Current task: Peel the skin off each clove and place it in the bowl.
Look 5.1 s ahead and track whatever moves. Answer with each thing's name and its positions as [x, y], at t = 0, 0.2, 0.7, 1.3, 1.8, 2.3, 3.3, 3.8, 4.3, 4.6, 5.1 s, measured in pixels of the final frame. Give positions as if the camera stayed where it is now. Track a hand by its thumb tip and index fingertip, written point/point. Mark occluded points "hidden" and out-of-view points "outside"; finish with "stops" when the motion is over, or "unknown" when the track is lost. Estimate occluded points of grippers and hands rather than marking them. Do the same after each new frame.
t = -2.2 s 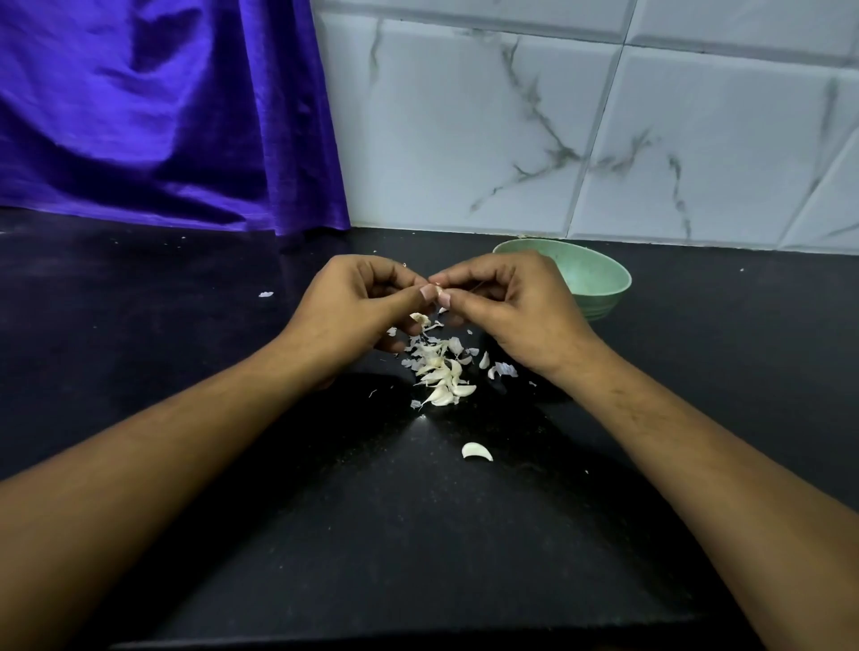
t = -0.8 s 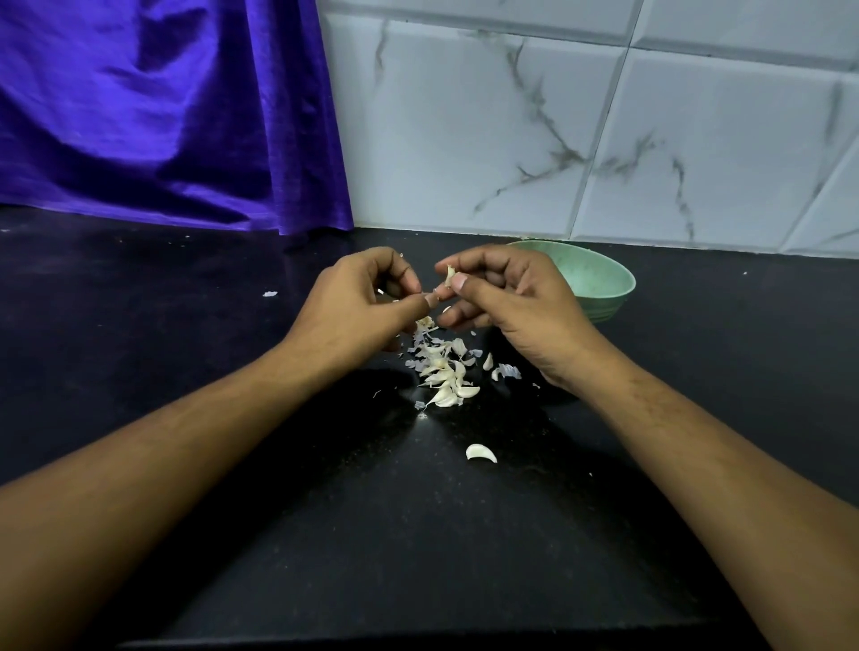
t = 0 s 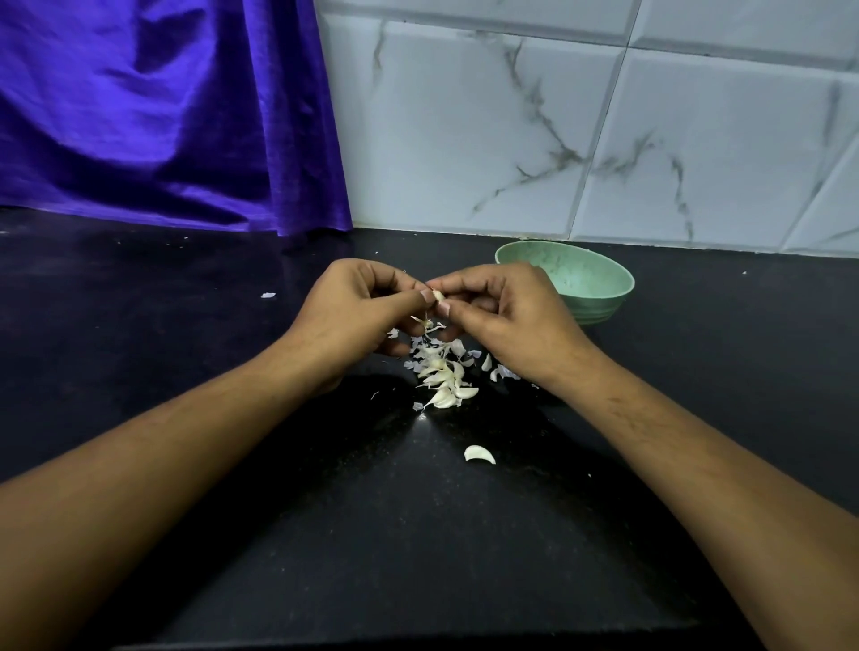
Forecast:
small garlic clove: [438, 295] [434, 299] [463, 275] [518, 232] [540, 233] [552, 245] hidden hidden hidden hidden hidden
plump garlic clove: [458, 348] [458, 348] [458, 348] [458, 348] [458, 348] [458, 348] [458, 348] [454, 344] [445, 301] [448, 284] [449, 295]
left hand: [431, 297]/[427, 311] [424, 296]/[423, 311] [417, 291]/[417, 304] [436, 298]/[418, 301] [438, 303]/[431, 301] [438, 303]/[433, 301] [436, 319]/[445, 316] [450, 325]/[437, 329] [446, 313]/[432, 310] [434, 291]/[432, 295] [440, 308]/[442, 300]
right hand: [443, 305]/[427, 288] [441, 308]/[421, 290] [455, 288]/[459, 281] [523, 235]/[511, 227] [553, 228]/[538, 227] [547, 251]/[538, 241] [463, 349]/[458, 330] [451, 357]/[458, 340] [442, 314]/[444, 301] [447, 302]/[448, 289] [453, 303]/[456, 289]

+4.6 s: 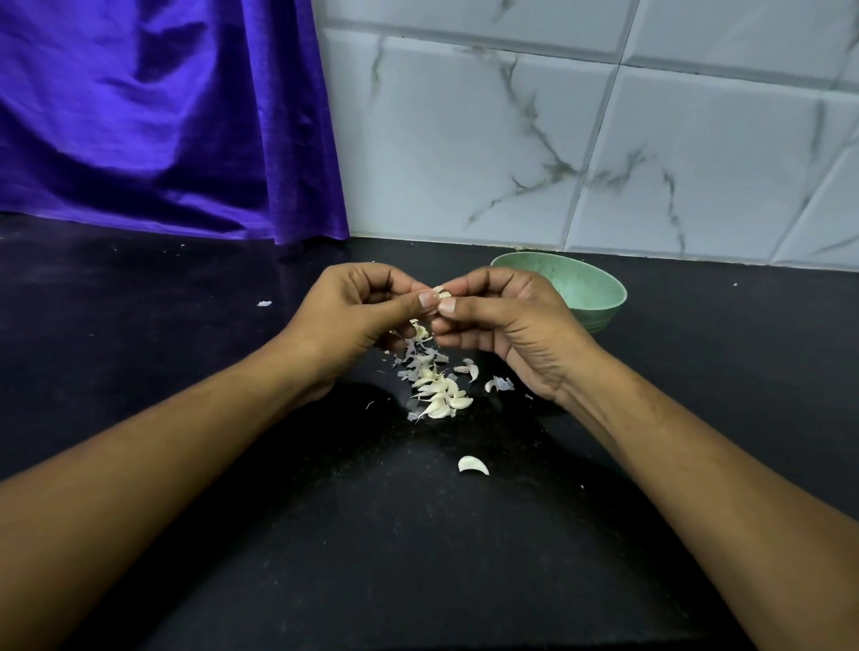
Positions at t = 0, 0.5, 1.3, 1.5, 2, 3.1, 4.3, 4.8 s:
left hand: [429, 302]/[427, 305] [435, 318]/[437, 311] [432, 319]/[434, 317] [429, 314]/[431, 311] [428, 296]/[431, 290] [442, 312]/[435, 315] [438, 307]/[428, 300] [435, 310]/[430, 316]
right hand: [442, 313]/[443, 300] [447, 313]/[451, 300] [438, 319]/[439, 311] [439, 311]/[440, 305] [441, 293]/[440, 295] [442, 309]/[440, 295] [442, 309]/[444, 308] [441, 322]/[436, 308]

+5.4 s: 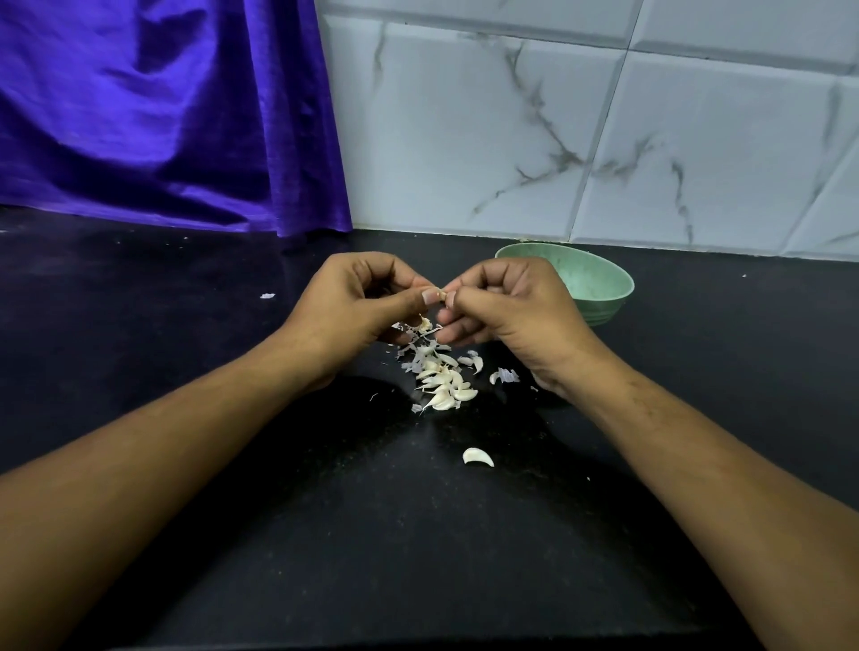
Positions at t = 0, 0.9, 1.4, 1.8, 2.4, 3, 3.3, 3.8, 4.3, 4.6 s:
plump garlic clove: [442, 294] [443, 279] [446, 304] [447, 277] [419, 257] [435, 278] [441, 280] [442, 300] stops
left hand: [435, 297]/[428, 299] [433, 282]/[436, 265] [437, 304]/[440, 299] [440, 287]/[440, 272] [416, 267]/[424, 250] [430, 288]/[424, 283] [430, 289]/[430, 284] [439, 293]/[431, 310] [428, 300]/[427, 316] [429, 301]/[428, 312]
right hand: [450, 301]/[445, 304] [445, 291]/[444, 298] [451, 307]/[447, 316] [450, 290]/[440, 292] [446, 313]/[453, 306] [438, 301]/[443, 285] [436, 302]/[444, 287] [445, 309]/[445, 300] [440, 311]/[439, 304] [433, 310]/[436, 305]

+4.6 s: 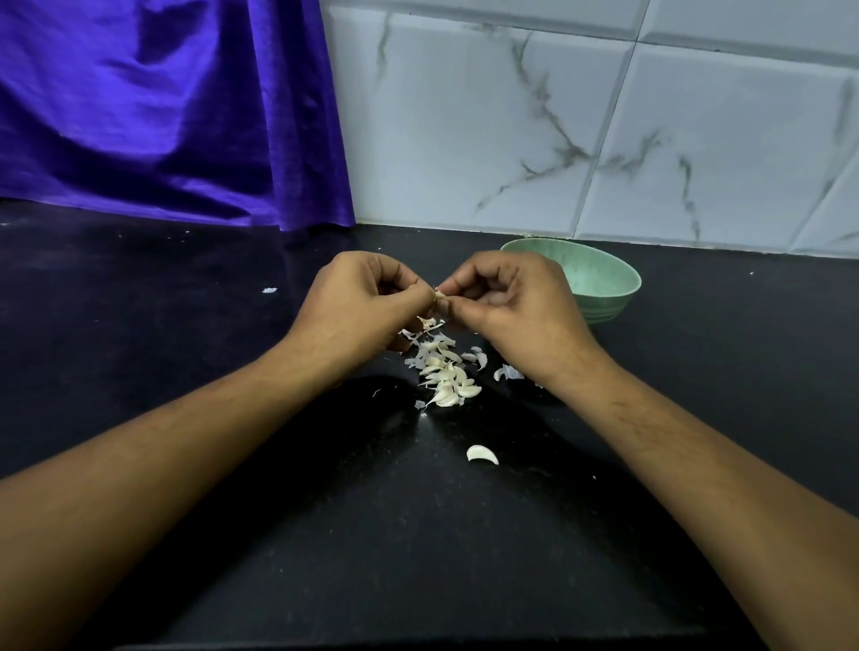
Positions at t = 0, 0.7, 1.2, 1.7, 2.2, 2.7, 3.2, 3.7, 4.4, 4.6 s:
plump garlic clove: [440, 297] [460, 266] [454, 273] [443, 287] [438, 298] [436, 295] [439, 284] [455, 273] [444, 290] [444, 286]
left hand: [433, 296]/[432, 308] [433, 277]/[415, 321] [406, 288]/[430, 298] [439, 290]/[435, 299] [430, 300]/[430, 310] [435, 299]/[438, 310] [436, 293]/[438, 302] [437, 285]/[422, 307] [439, 293]/[434, 302] [438, 292]/[440, 283]
right hand: [437, 305]/[440, 300] [462, 273]/[452, 259] [458, 278]/[456, 267] [450, 292]/[447, 282] [443, 300]/[444, 295] [447, 296]/[435, 293] [441, 291]/[430, 281] [453, 285]/[454, 276] [444, 295]/[445, 289] [445, 298]/[450, 290]

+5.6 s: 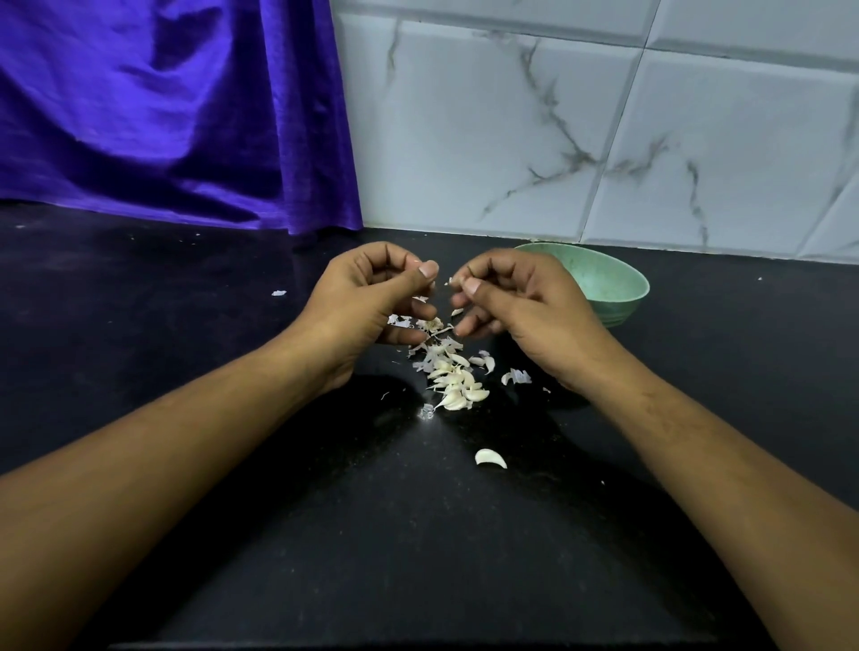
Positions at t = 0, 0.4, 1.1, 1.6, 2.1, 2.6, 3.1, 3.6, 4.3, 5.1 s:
plump garlic clove: [427, 278] [428, 286] [442, 288] [449, 284] [468, 273] [559, 240] hidden hidden hidden hidden
slender garlic clove: [490, 364] [490, 364] [490, 364] [490, 364] [490, 364] [490, 364] [490, 364] [490, 364] [484, 363] [466, 309]
left hand: [435, 267]/[426, 271] [433, 270]/[426, 272] [451, 288]/[438, 285] [442, 279]/[443, 281] [439, 276]/[432, 287] [438, 289]/[441, 286] [439, 289]/[441, 291] [441, 294]/[441, 293] [446, 280]/[448, 307] [460, 308]/[454, 315]
right hand: [465, 286]/[455, 288] [463, 300]/[454, 300] [450, 311]/[450, 276] [456, 286]/[452, 290] [470, 276]/[471, 268] [575, 233]/[559, 228] [540, 233]/[546, 244] [471, 300]/[471, 305] [484, 374]/[482, 361] [469, 315]/[469, 303]

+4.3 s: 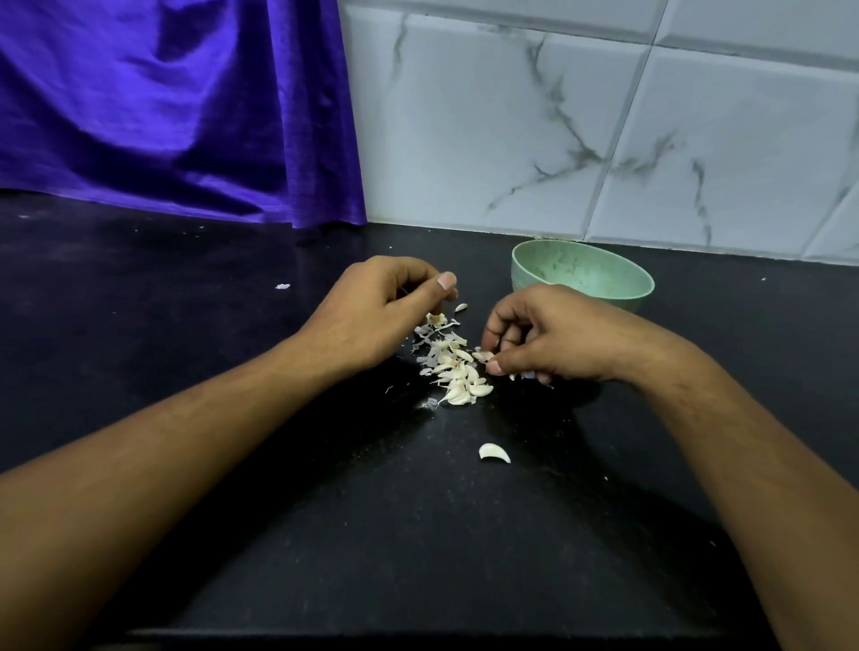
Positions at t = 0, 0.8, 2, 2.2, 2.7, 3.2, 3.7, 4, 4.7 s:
slender garlic clove: [489, 358] [471, 304] [454, 310] [448, 310] [443, 292] [460, 271] [451, 294] [453, 300] [445, 297]
left hand: [451, 275]/[453, 302] [465, 302]/[458, 310] [444, 310]/[446, 319] [439, 310]/[441, 321] [432, 295]/[447, 304] [429, 282]/[426, 309] [445, 297]/[444, 305] [446, 302]/[443, 313] [434, 301]/[442, 310]
right hand: [488, 370]/[486, 356] [474, 310]/[474, 298] [455, 318]/[460, 305] [454, 319]/[457, 305] [447, 301]/[453, 290] [466, 280]/[460, 272] [459, 298]/[457, 293] [458, 301]/[454, 298] [455, 305]/[448, 295]

